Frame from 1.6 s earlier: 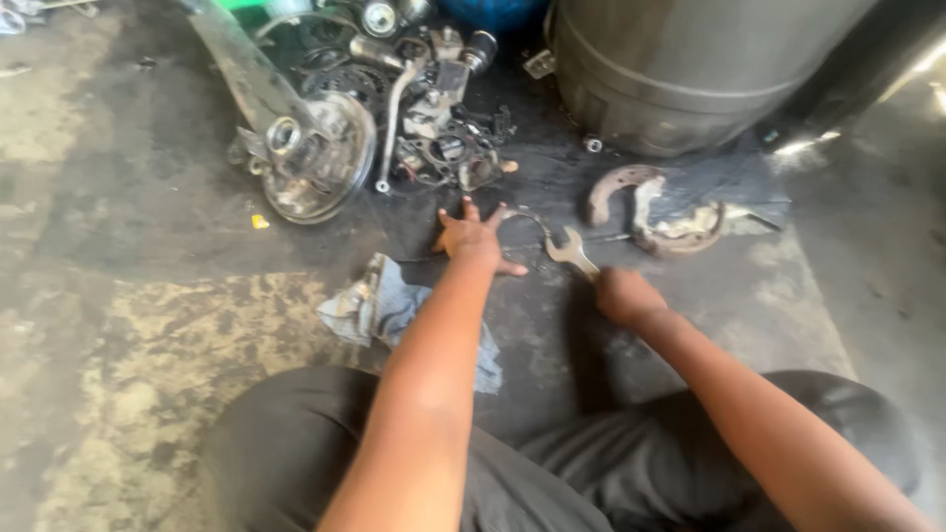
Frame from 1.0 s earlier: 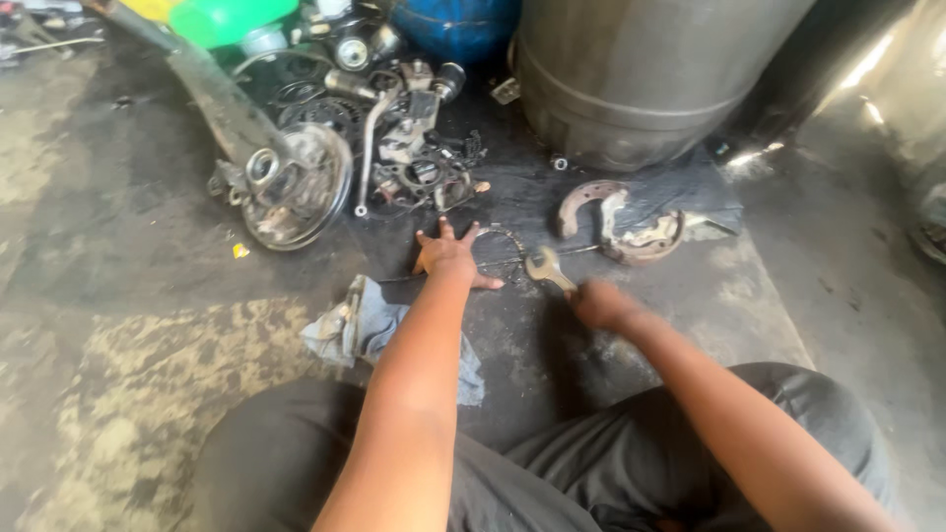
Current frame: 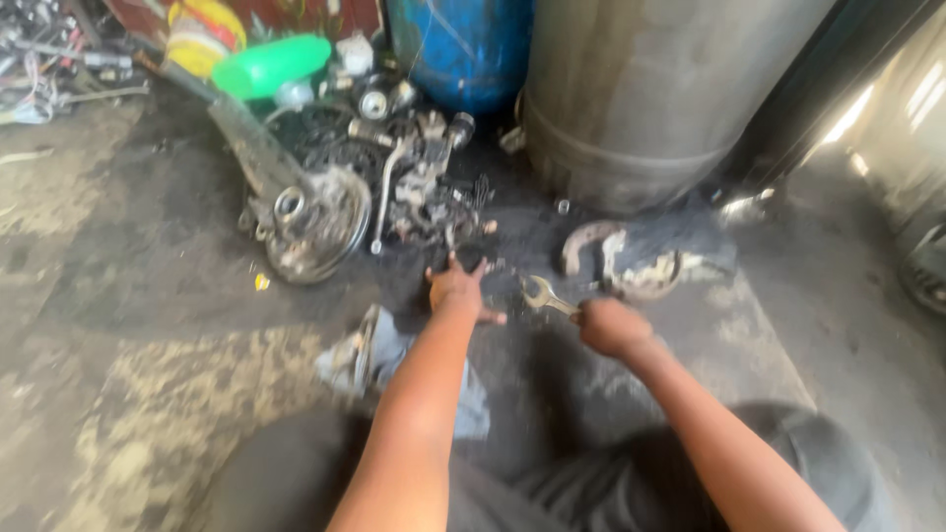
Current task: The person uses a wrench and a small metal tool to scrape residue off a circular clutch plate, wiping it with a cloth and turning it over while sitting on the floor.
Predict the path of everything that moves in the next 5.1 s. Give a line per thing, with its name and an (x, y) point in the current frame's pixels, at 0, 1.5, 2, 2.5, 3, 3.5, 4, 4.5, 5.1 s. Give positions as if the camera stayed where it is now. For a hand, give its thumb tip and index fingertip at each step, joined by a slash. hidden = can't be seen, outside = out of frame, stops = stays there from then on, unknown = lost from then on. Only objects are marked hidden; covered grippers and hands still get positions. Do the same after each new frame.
large steel open-end wrench: (563, 306) (609, 272) (579, 328) (575, 334) (569, 322) (570, 313) (582, 304) (567, 307) (563, 311)
left hand: (505, 326)/(485, 256) (499, 302)/(487, 254) (474, 298)/(472, 294) (471, 284)/(472, 280) (483, 264)/(481, 258) (493, 263)/(454, 246) (516, 320)/(482, 267) stops
right hand: (581, 307)/(590, 311) (610, 293)/(609, 310) (592, 344)/(601, 340) (598, 352)/(607, 348) (579, 344)/(593, 332) (583, 330)/(592, 322) (599, 323)/(607, 315) (581, 325)/(584, 321) (571, 316)/(579, 319)

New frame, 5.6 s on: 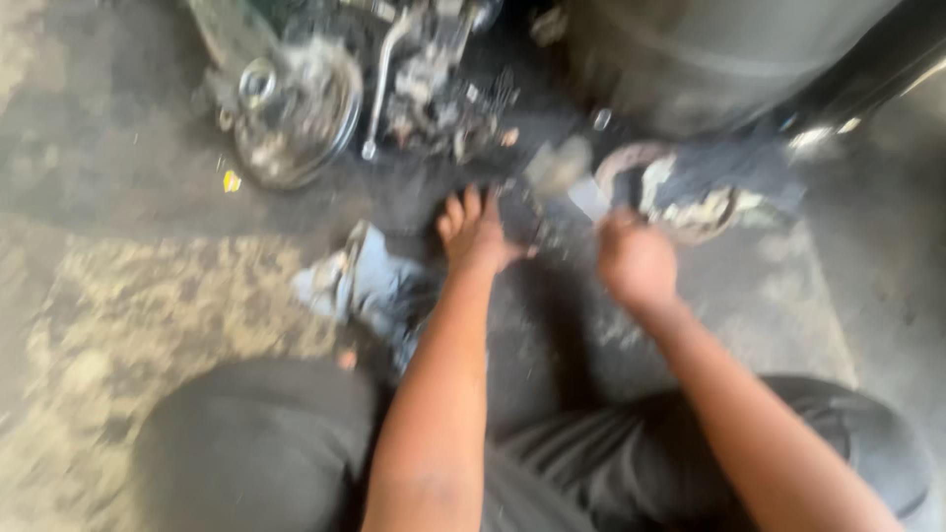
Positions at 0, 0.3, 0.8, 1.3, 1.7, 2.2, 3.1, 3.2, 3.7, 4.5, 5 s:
large steel open-end wrench: (588, 199) (584, 215) (622, 190) (617, 214) (604, 241) (645, 217) (585, 253) (623, 197) (633, 194) (643, 187) (615, 194)
toothed ring-shaped clutch plate: (510, 217) (506, 225) (519, 224) (516, 224) (518, 222) (527, 239) (516, 222) stops
left hand: (530, 255)/(486, 183) (531, 254)/(486, 181) (535, 261)/(495, 184) (531, 264)/(502, 185) (525, 265)/(499, 186) (526, 276)/(501, 199) (525, 263)/(499, 185) (522, 265)/(497, 188) (522, 263)/(496, 185) (521, 272)/(496, 190) (528, 267)/(502, 187)
right hand: (606, 228)/(609, 235) (602, 235)/(612, 237) (606, 220)/(615, 225) (627, 230)/(634, 238) (626, 235)/(631, 253) (625, 247)/(621, 250) (616, 256)/(618, 253) (630, 235)/(628, 236) (635, 231)/(634, 229) (620, 239)/(620, 241) (634, 213)/(645, 221)

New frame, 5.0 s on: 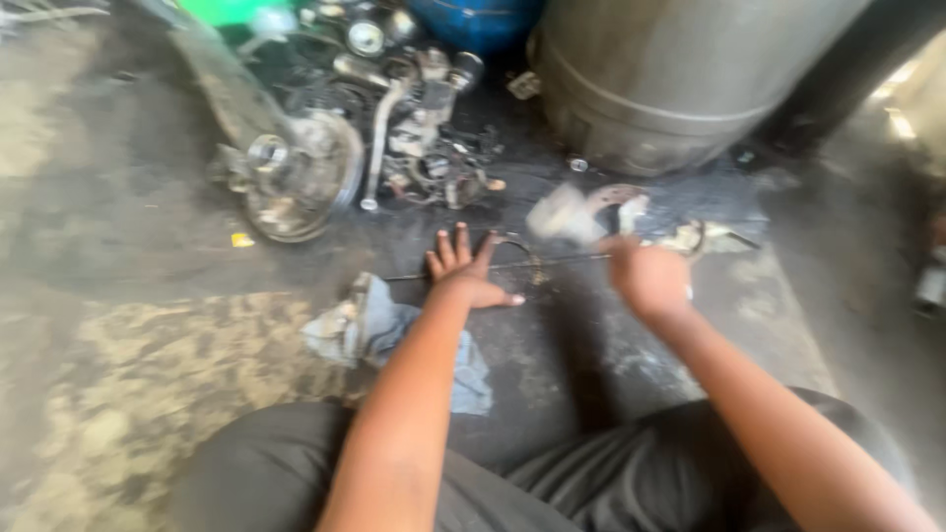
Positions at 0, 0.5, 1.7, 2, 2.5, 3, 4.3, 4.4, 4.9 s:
large steel open-end wrench: (590, 232) (600, 245) (618, 311) (608, 311) (631, 295) (628, 285) (590, 261) (597, 263) (597, 238)
toothed ring-shaped clutch plate: (507, 267) (498, 273) (495, 298) (496, 298) (506, 298) (513, 291) (495, 279) stops
left hand: (516, 304)/(487, 231) (510, 306)/(480, 250) (502, 330)/(512, 317) (505, 334)/(518, 309) (508, 337)/(514, 308) (526, 320)/(480, 274) (501, 315)/(481, 240) (508, 314)/(484, 239) (509, 310)/(471, 238)
right hand: (608, 249)/(619, 255) (616, 252)/(632, 258) (641, 321)/(643, 299) (633, 318)/(635, 304) (642, 303)/(646, 286) (635, 303)/(646, 284) (602, 277)/(609, 272) (599, 272)/(604, 267) (594, 243)/(592, 259)

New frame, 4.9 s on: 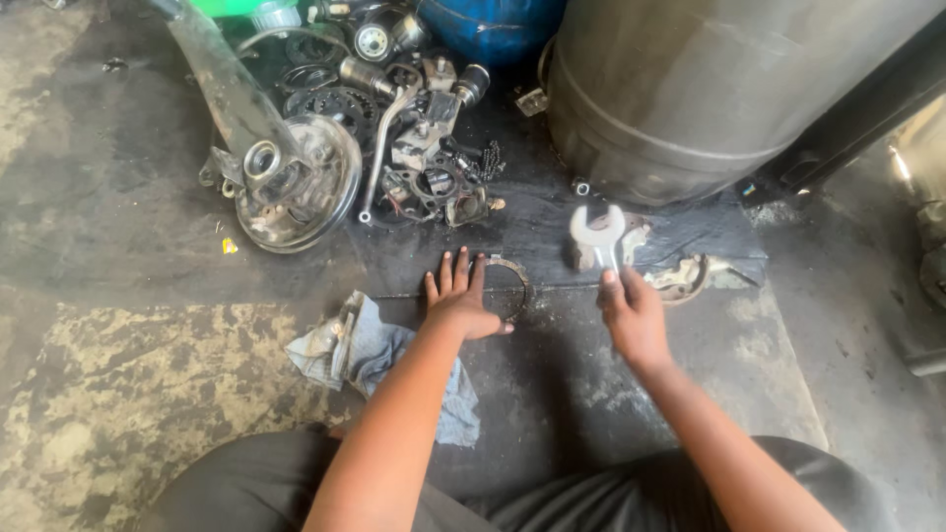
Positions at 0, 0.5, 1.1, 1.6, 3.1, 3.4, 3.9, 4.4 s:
large steel open-end wrench: (609, 262) (601, 268) (615, 248) (587, 280) (624, 252) (622, 263) (611, 270) (577, 318)
toothed ring-shaped clutch plate: (500, 288) (504, 281) (501, 276) (507, 293) (513, 275) (506, 282) (502, 295) (506, 286)
left hand: (512, 326)/(478, 248) (512, 323)/(480, 248) (513, 319)/(480, 244) (518, 323)/(485, 247) (518, 320)/(485, 245) (517, 328)/(483, 251) (508, 335)/(499, 244) (514, 340)/(496, 246)
right hand: (606, 267)/(601, 282) (584, 273)/(586, 290) (573, 268)/(581, 285) (584, 294)/(597, 302) (588, 284)/(597, 296) (591, 281)/(601, 290) (610, 277)/(626, 294) (583, 312)/(596, 331)

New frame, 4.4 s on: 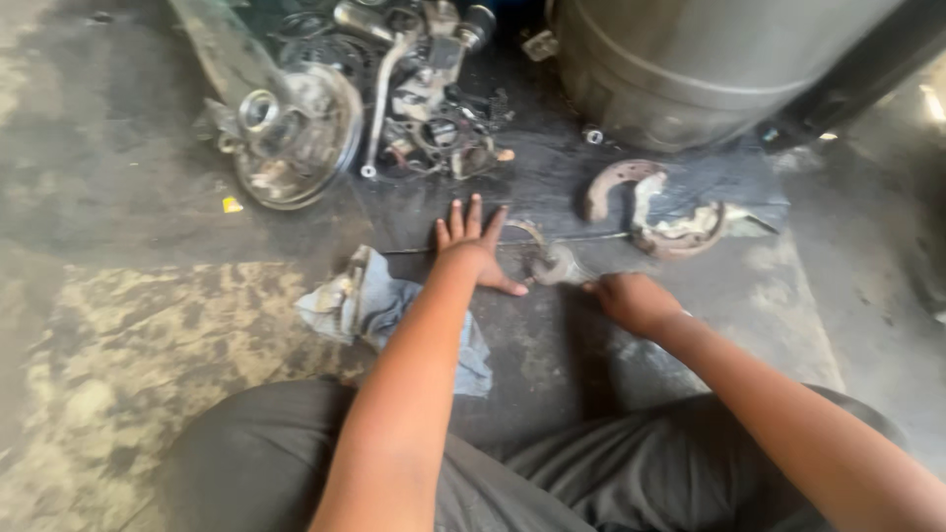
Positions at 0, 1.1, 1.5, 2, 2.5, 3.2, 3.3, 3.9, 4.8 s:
large steel open-end wrench: (585, 282) (594, 266) (566, 280) (590, 271) (591, 266) (643, 219) (608, 232) (584, 254) (590, 254)
toothed ring-shaped clutch plate: (511, 253) (510, 268) (502, 275) (510, 254) (520, 258) (514, 272) (517, 269) (515, 268) (503, 258)
left hand: (522, 306)/(500, 212) (521, 320)/(499, 225) (517, 313)/(500, 214) (518, 313)/(499, 214) (523, 310)/(505, 210) (519, 317)/(502, 219) (521, 317)/(504, 218) (523, 315)/(502, 215) (542, 280)/(466, 225)
right hand: (591, 276)/(605, 294) (606, 259)/(609, 283) (594, 273)/(612, 277) (594, 281)/(610, 284) (602, 265)/(619, 274) (648, 219)/(651, 242) (608, 241)/(632, 258) (590, 258)/(601, 267) (595, 257)/(607, 260)

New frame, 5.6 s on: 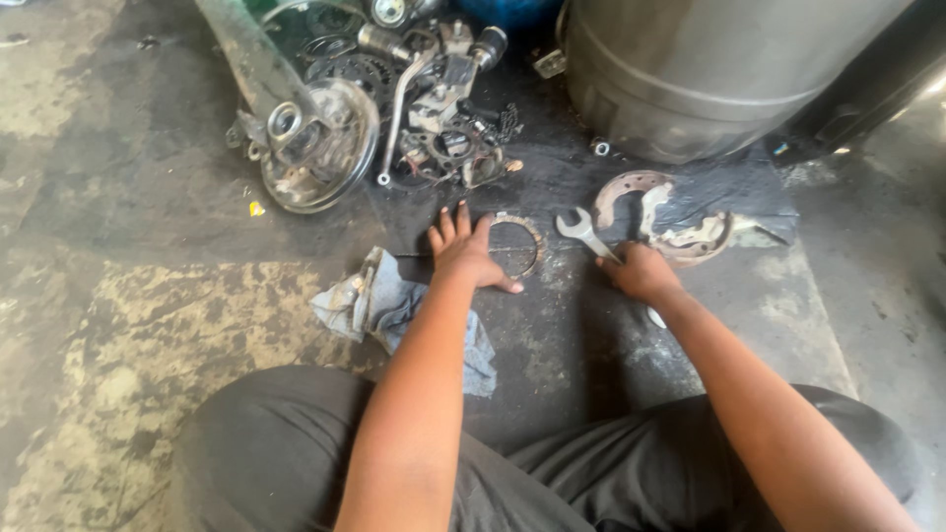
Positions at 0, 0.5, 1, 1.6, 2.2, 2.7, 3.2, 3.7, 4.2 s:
large steel open-end wrench: (603, 250) (600, 251) (583, 260) (588, 242) (591, 254) (588, 254) (588, 242) (581, 255) (592, 262)
left hand: (519, 292)/(485, 214) (532, 280)/(503, 208) (534, 279)/(489, 211) (528, 279)/(490, 206) (529, 274)/(489, 203) (527, 280)/(489, 208) (524, 275)/(482, 203) stops
right hand: (600, 261)/(613, 261) (596, 261)/(610, 262) (583, 270)/(593, 266) (585, 249)/(604, 250) (585, 261)/(599, 260) (588, 262)/(605, 259) (591, 256)/(604, 250) (584, 260)/(595, 256) (593, 270)/(604, 260)

